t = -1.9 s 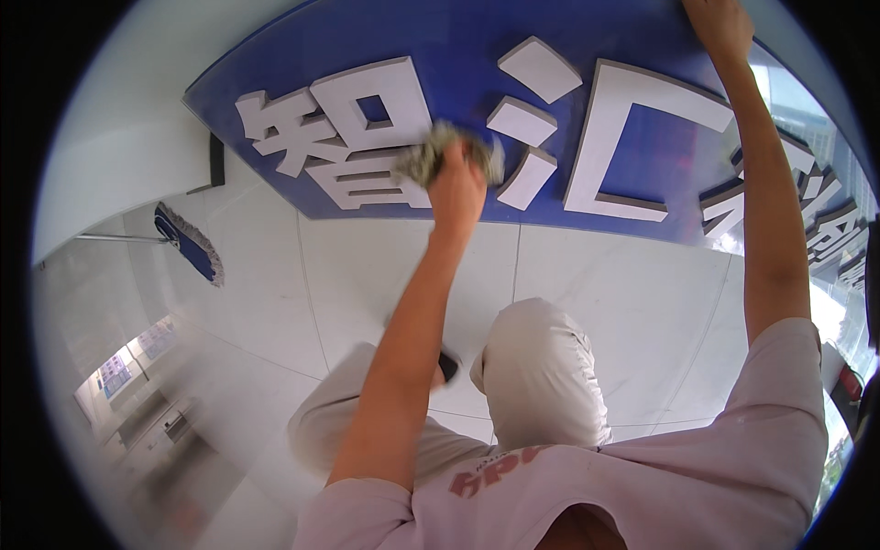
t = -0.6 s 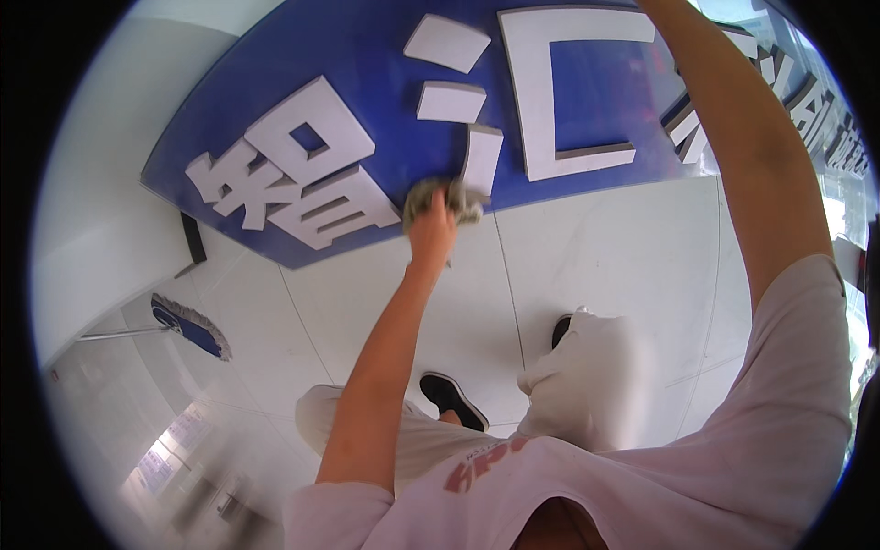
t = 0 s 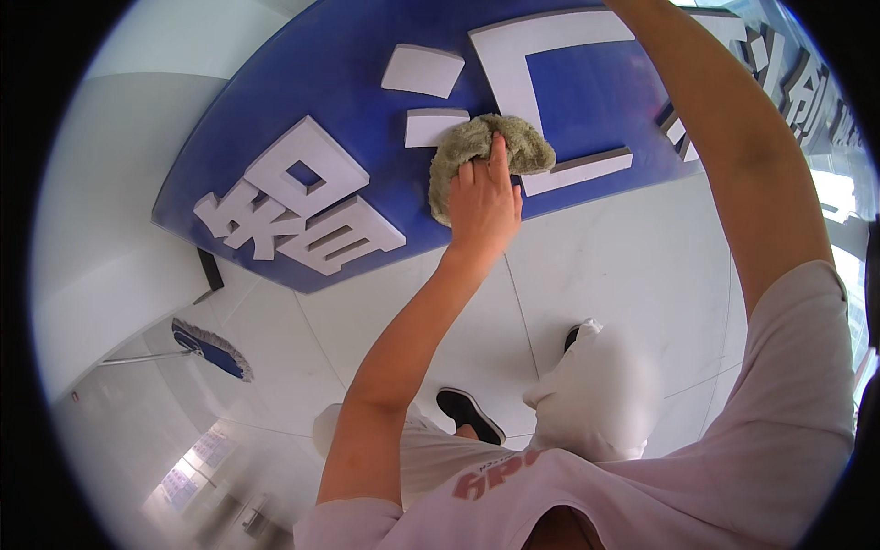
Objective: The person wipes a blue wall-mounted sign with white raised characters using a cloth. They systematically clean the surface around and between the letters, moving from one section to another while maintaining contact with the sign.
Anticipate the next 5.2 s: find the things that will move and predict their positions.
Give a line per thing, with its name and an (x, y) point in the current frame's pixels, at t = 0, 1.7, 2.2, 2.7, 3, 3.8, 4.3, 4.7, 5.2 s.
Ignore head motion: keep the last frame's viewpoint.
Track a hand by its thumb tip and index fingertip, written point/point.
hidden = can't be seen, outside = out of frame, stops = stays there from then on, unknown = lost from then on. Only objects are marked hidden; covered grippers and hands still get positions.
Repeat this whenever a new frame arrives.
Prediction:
grey-green cleaning cloth: (484, 148) (485, 159) (479, 156) (489, 152) (499, 245) (501, 151) (501, 241) (515, 211) (530, 212)
left hand: (513, 188)/(502, 133) (479, 189)/(486, 151) (489, 188)/(484, 143) (507, 181)/(491, 137) (511, 273)/(514, 245) (175, 130)/(173, 118) (205, 78)/(206, 86) stops
right hand: outside outside outside outside (547, 242)/(539, 235) (509, 185)/(505, 146) (529, 236)/(531, 224) (484, 232)/(503, 200) (507, 217)/(545, 211)

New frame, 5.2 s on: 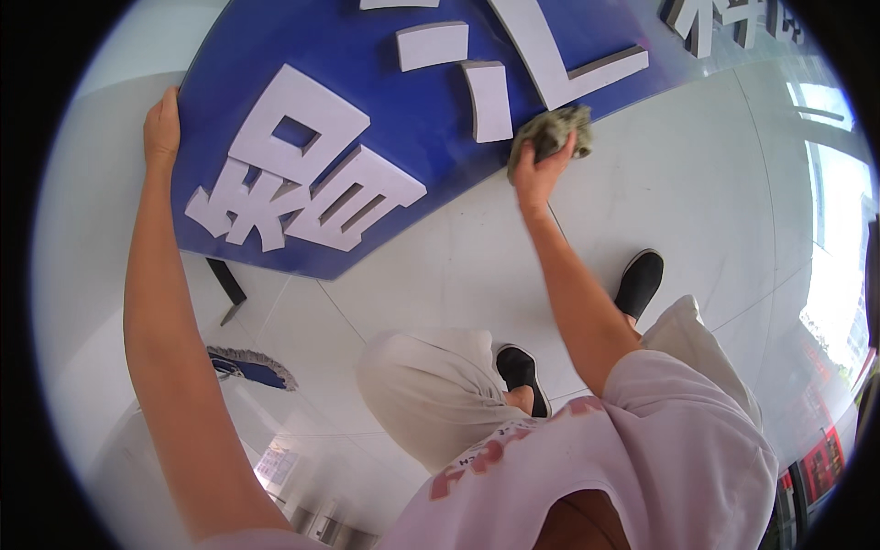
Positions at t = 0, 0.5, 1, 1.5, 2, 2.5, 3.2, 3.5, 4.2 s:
grey-green cleaning cloth: (553, 136) (425, 50) outside outside hidden (302, 46) (320, 121) (363, 121) (373, 191)
left hand: (170, 88)/(177, 96) (179, 90)/(182, 105) (187, 85)/(195, 99) (197, 77)/(210, 91) (212, 50)/(224, 65) (194, 65)/(203, 78) (191, 61)/(198, 73) (162, 138)/(172, 139) (151, 169)/(143, 160)
right hand: (530, 146)/(569, 132) (437, 89)/(421, 38) outside outside unknown

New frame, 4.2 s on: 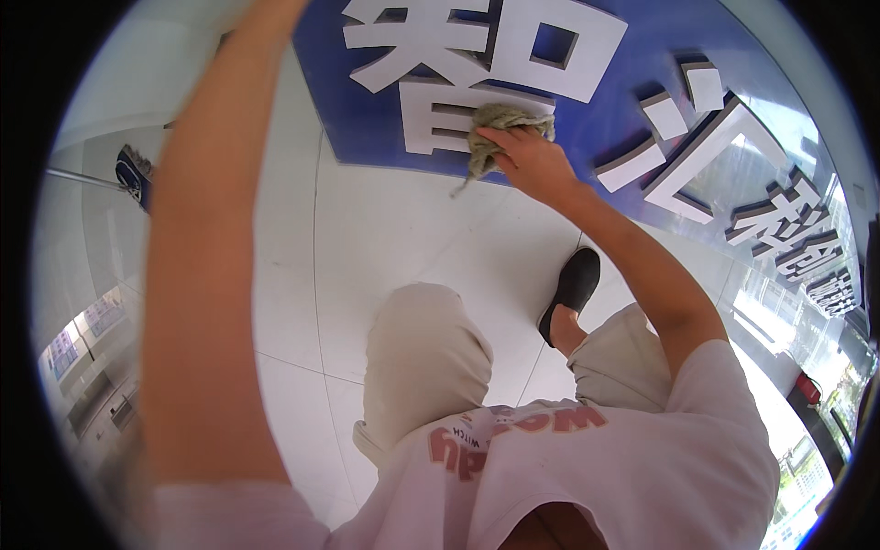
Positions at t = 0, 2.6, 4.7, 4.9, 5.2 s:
grey-green cleaning cloth: (506, 133) (457, 138) (469, 157) (447, 155) (471, 159)
left hand: outside (453, 157)/(451, 128) (474, 180)/(478, 159) (486, 180)/(476, 160) (508, 169)/(502, 163)

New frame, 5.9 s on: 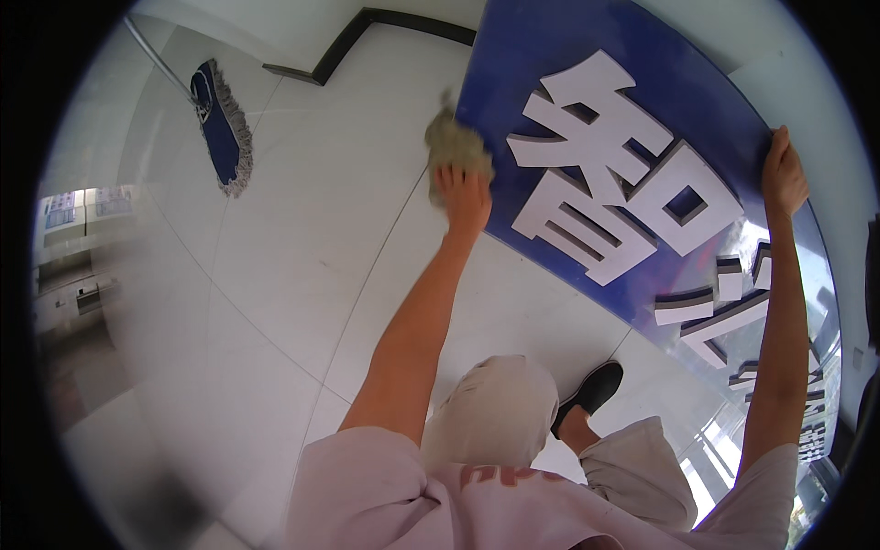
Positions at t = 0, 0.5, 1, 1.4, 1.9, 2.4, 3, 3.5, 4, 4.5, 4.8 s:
grey-green cleaning cloth: (457, 153) (479, 121) (478, 32) (466, 131) (530, 64) (544, 31) (471, 249) (488, 212) (541, 191) (601, 236) (602, 230)
left hand: (485, 176)/(478, 159) (490, 105)/(468, 82) (499, 34)/(484, 8) (476, 114)/(473, 86) (528, 81)/(548, 58) (520, 51)/(545, 29) (481, 245)/(476, 231) (506, 230)/(500, 213) (558, 208)/(561, 181) (610, 228)/(609, 198) (592, 214)/(590, 179)

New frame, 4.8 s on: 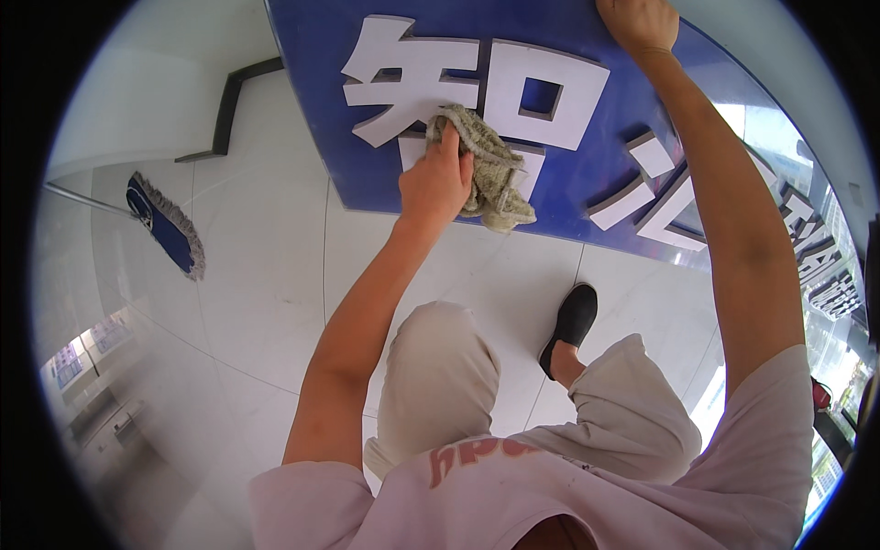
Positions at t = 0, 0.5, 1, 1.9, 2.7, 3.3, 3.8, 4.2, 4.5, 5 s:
grey-green cleaning cloth: (484, 165) (502, 164) (484, 168) (480, 130) (469, 104) (466, 153) (467, 155) (520, 164) (525, 153) (476, 137)
left hand: (467, 155)/(449, 125) (505, 145)/(475, 118) (477, 150)/(470, 124) (523, 130)/(479, 88) (543, 79)/(485, 46) (511, 163)/(476, 122) (501, 160)/(475, 125) (523, 155)/(511, 144) (534, 131)/(519, 113) (488, 114)/(469, 89)

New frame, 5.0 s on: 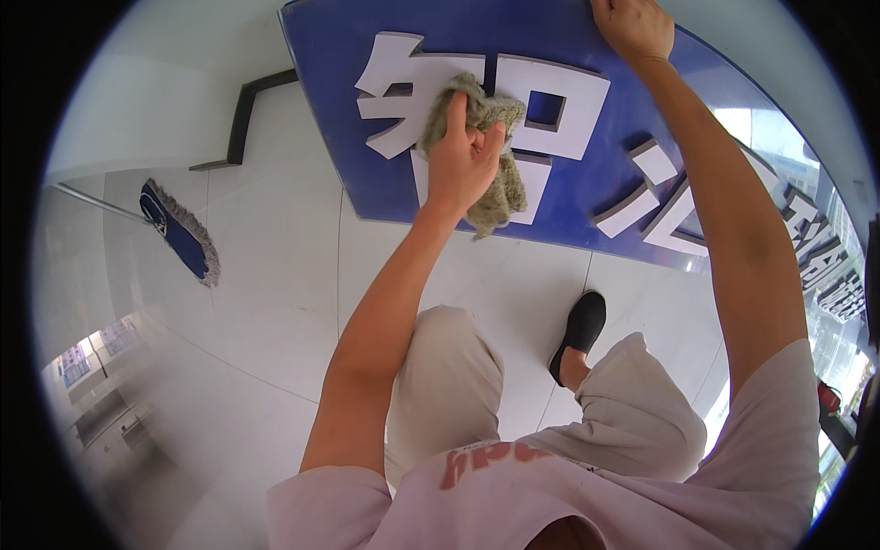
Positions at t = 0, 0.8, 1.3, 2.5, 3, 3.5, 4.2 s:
grey-green cleaning cloth: (484, 148) (478, 148) (429, 155) (434, 137) (394, 155) (406, 112) (369, 181)
left hand: (494, 127)/(476, 103) (491, 123)/(479, 100) (406, 123)/(391, 102) (420, 82)/(412, 62) (368, 130)/(358, 115) (459, 82)/(432, 54) (367, 182)/(340, 176)
right hand: outside outside/(610, 1) outside outside/(602, 3) outside/(605, 4) outside outside

